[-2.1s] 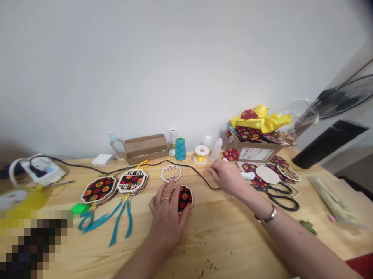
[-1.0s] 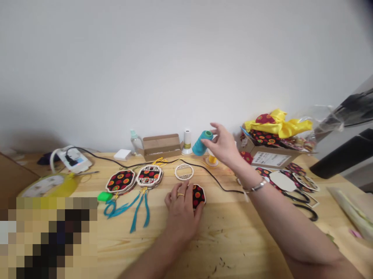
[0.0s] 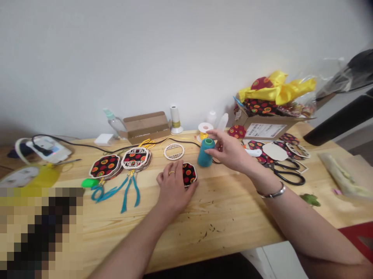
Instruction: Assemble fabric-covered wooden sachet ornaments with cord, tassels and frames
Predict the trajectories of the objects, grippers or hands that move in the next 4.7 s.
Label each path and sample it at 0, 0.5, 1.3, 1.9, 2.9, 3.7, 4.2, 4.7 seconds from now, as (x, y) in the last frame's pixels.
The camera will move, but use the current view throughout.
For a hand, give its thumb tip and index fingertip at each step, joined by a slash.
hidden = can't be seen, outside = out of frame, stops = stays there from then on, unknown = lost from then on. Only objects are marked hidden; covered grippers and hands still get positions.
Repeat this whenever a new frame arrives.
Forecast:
teal thread spool: (206, 153) (202, 154) (205, 146) (202, 154) (206, 149) (210, 152) (216, 142) (202, 156)
left hand: (194, 179)/(182, 161) (188, 179)/(178, 161) (189, 175)/(193, 183) (174, 165)/(179, 170) (173, 163)/(176, 170) (185, 170)/(184, 182) (170, 164)/(170, 181) (177, 170)/(176, 184)
right hand: (208, 150)/(206, 132) (204, 154)/(201, 136) (214, 145)/(216, 123) (206, 154)/(202, 136) (211, 147)/(210, 130) (224, 142)/(217, 125) (224, 136)/(222, 122) (205, 155)/(201, 139)

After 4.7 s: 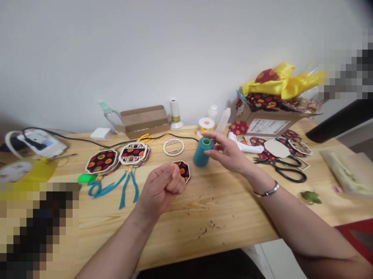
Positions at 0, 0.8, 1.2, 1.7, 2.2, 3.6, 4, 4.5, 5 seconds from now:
left hand: (176, 167)/(175, 181) (187, 156)/(194, 160) (189, 148)/(192, 149) (191, 128)/(194, 126) (206, 107)/(206, 112) (185, 94)/(185, 108) (194, 115)/(197, 126) (217, 166)/(223, 171) (199, 175)/(205, 188)
right hand: (205, 151)/(201, 134) (203, 153)/(203, 155) (214, 112)/(215, 116) (199, 44)/(202, 71) outside/(203, 31) unknown

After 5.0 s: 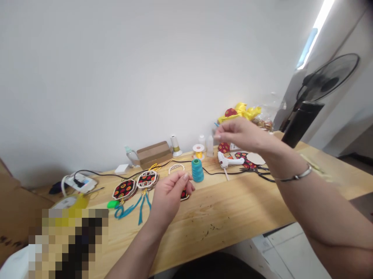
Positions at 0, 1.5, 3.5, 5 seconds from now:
black-handled scissors: (261, 174) (261, 174) hidden (200, 194)
left hand: (188, 174)/(193, 182) (177, 184)/(181, 168) (185, 185)/(188, 184) (180, 184)/(182, 176)
right hand: (214, 138)/(220, 145) (215, 184)/(216, 190) unknown

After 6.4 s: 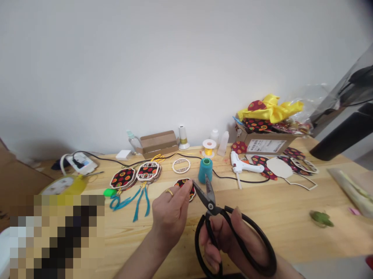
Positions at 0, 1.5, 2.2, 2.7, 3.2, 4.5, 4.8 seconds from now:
black-handled scissors: (223, 223) (262, 214) stops
thin length of thread: hidden hidden (205, 196) (220, 195) (237, 189) (209, 220) (206, 218)
left hand: (187, 192)/(193, 181) (190, 185)/(195, 185) (206, 200)/(213, 194) (207, 203)/(214, 208) (194, 193)/(199, 192) (205, 201)/(207, 203) (199, 195)/(202, 198)
right hand: (233, 205)/(202, 244) (265, 219)/(265, 214) (205, 196)/(204, 193) (230, 187)/(234, 194) (295, 175)/(301, 186) (204, 274)/outside outside

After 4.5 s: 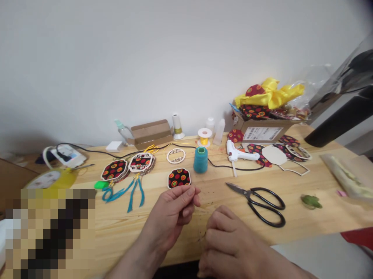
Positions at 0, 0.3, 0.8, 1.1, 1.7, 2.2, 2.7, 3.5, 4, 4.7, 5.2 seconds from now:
thin length of thread: (202, 208) (200, 207) hidden hidden hidden hidden (189, 185) (191, 183) (194, 185) (194, 188) (192, 183)
left hand: (198, 190)/(200, 192) (192, 185)/(195, 188) (190, 183)/(193, 185) (188, 182)/(192, 183) (188, 181)/(191, 182) (187, 177)/(194, 182) (172, 168)/(197, 170) (186, 179)/(197, 174) (197, 187)/(196, 186) (193, 186)/(194, 188) (191, 184)/(190, 183)
right hand: (197, 261)/(205, 266) outside outside outside outside (225, 198)/(220, 203) (193, 189)/(188, 188) (192, 185)/(195, 193) (195, 183)/(197, 189) (234, 185)/(231, 183) (269, 207)/(257, 195)

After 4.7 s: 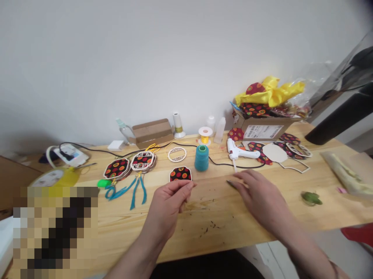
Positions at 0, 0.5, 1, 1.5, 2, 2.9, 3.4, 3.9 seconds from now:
black-handled scissors: (258, 198) (258, 198) (238, 220) (231, 215) (229, 212) (240, 236) (271, 198) (277, 203)
thin length of thread: (195, 184) (194, 180) (194, 183) (195, 184) (195, 187) hidden hidden (194, 192)
left hand: (195, 183)/(195, 185) (192, 181)/(192, 181) (192, 181)/(193, 181) (193, 182)/(193, 182) (197, 187)/(198, 187) (184, 177)/(184, 179) (170, 171)/(194, 177) (178, 181)/(200, 179)
right hand: (235, 182)/(232, 181) (270, 204)/(258, 192) (229, 234)/(229, 217) (220, 227)/(235, 225) (216, 227)/(233, 222) (252, 243)/(246, 238) (264, 189)/(262, 189) (196, 191)/(195, 193)

